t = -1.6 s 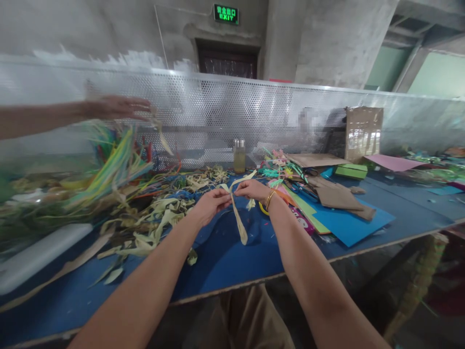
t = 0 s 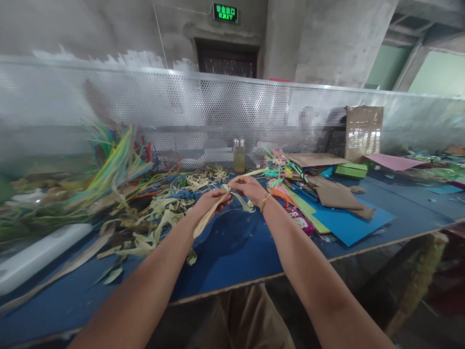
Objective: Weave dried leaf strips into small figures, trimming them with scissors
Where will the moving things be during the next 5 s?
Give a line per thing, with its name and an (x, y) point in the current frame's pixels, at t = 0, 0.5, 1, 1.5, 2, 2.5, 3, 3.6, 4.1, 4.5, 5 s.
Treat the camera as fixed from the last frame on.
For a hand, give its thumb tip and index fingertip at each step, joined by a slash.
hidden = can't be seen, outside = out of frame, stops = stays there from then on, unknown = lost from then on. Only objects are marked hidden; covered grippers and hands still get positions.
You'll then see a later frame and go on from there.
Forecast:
woven dried leaf strip figure: (228, 192) (230, 192) (225, 188) (223, 189) (224, 189) (226, 189) (222, 187) (202, 177) (199, 176) (201, 176) (196, 176)
small pale leaf scrap: (251, 203) (251, 203) (251, 203) (251, 203) (251, 203) (251, 203) (251, 203) (251, 203) (251, 203) (251, 203) (238, 185)
left hand: (233, 197)/(230, 196) (234, 198)/(228, 196) (227, 189)/(223, 191) (229, 190)/(224, 193) (229, 191)/(226, 194) (231, 191)/(228, 194) (227, 191)/(224, 189) (209, 179)/(205, 179) (203, 178)/(200, 180) (208, 179)/(204, 180) (203, 176)/(199, 179)
right hand: (228, 186)/(230, 186) (227, 183)/(234, 188) (228, 183)/(232, 184) (242, 172)/(244, 177) (257, 173)/(260, 175) (256, 175)/(259, 176) (246, 175)/(244, 176) (234, 183)/(236, 185) (247, 174)/(245, 177) (247, 200)/(249, 200) (242, 178)/(240, 177)

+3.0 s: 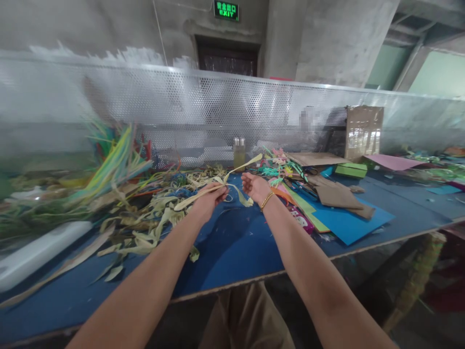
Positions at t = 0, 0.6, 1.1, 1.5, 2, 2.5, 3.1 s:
woven dried leaf strip figure: (222, 185) (203, 176) (199, 174) (202, 175) (197, 174) (197, 174) (169, 167)
small pale leaf scrap: (251, 201) (251, 201) (251, 201) (252, 201) (239, 184) (235, 185) (222, 197)
left hand: (228, 189)/(224, 187) (209, 177)/(205, 177) (204, 176)/(200, 178) (209, 177)/(204, 178) (203, 174)/(199, 177) (203, 174)/(199, 176) (176, 164)/(176, 168)
right hand: (247, 174)/(244, 175) (235, 181)/(236, 183) (248, 172)/(246, 176) (248, 199)/(249, 198) (243, 176)/(240, 175) (237, 177)/(238, 175) (208, 172)/(209, 165)

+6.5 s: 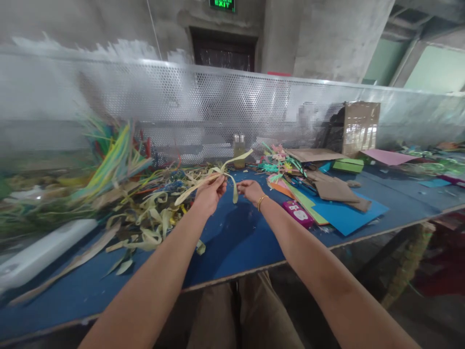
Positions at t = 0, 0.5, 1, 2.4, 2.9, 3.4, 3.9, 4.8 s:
woven dried leaf strip figure: (222, 173) (225, 179) (232, 180) (223, 178) (222, 178) (225, 179) (227, 183) (227, 184)
left hand: (227, 176)/(223, 176) (229, 183)/(225, 183) (234, 186)/(230, 184) (227, 181)/(224, 182) (223, 180)/(220, 182) (226, 182)/(225, 186) stops
right hand: (238, 188)/(233, 188) (230, 181)/(232, 179) (230, 180)/(232, 183) (227, 182)/(231, 184) (229, 183)/(227, 184) (231, 179)/(231, 181) (228, 185)/(233, 187) (229, 185)/(230, 184)

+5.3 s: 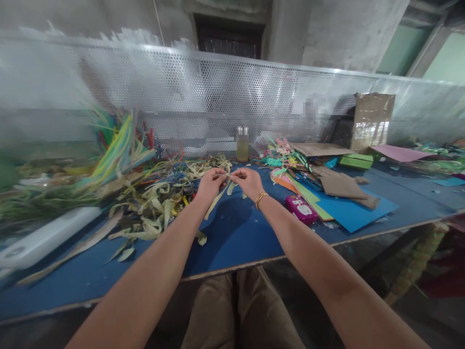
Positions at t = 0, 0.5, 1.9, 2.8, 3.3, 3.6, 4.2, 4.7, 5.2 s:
right hand: (231, 177)/(231, 178) (231, 178)/(232, 178) (230, 179)/(229, 177) (230, 178)/(227, 178) (231, 179)/(226, 180) (230, 180)/(228, 181) (232, 175)/(233, 178) (231, 175)/(231, 178) (235, 174)/(230, 165)

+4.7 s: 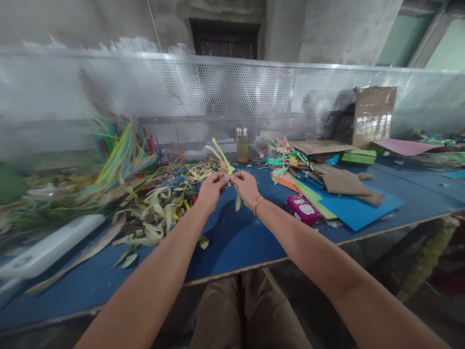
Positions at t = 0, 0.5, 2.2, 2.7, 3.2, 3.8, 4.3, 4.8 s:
left hand: (232, 179)/(228, 177) (230, 180)/(225, 183) (229, 181)/(229, 180) (225, 179)/(230, 176) (229, 182)/(230, 184) (230, 178)/(229, 188) unknown
right hand: (231, 177)/(231, 180) (235, 176)/(229, 167) unknown

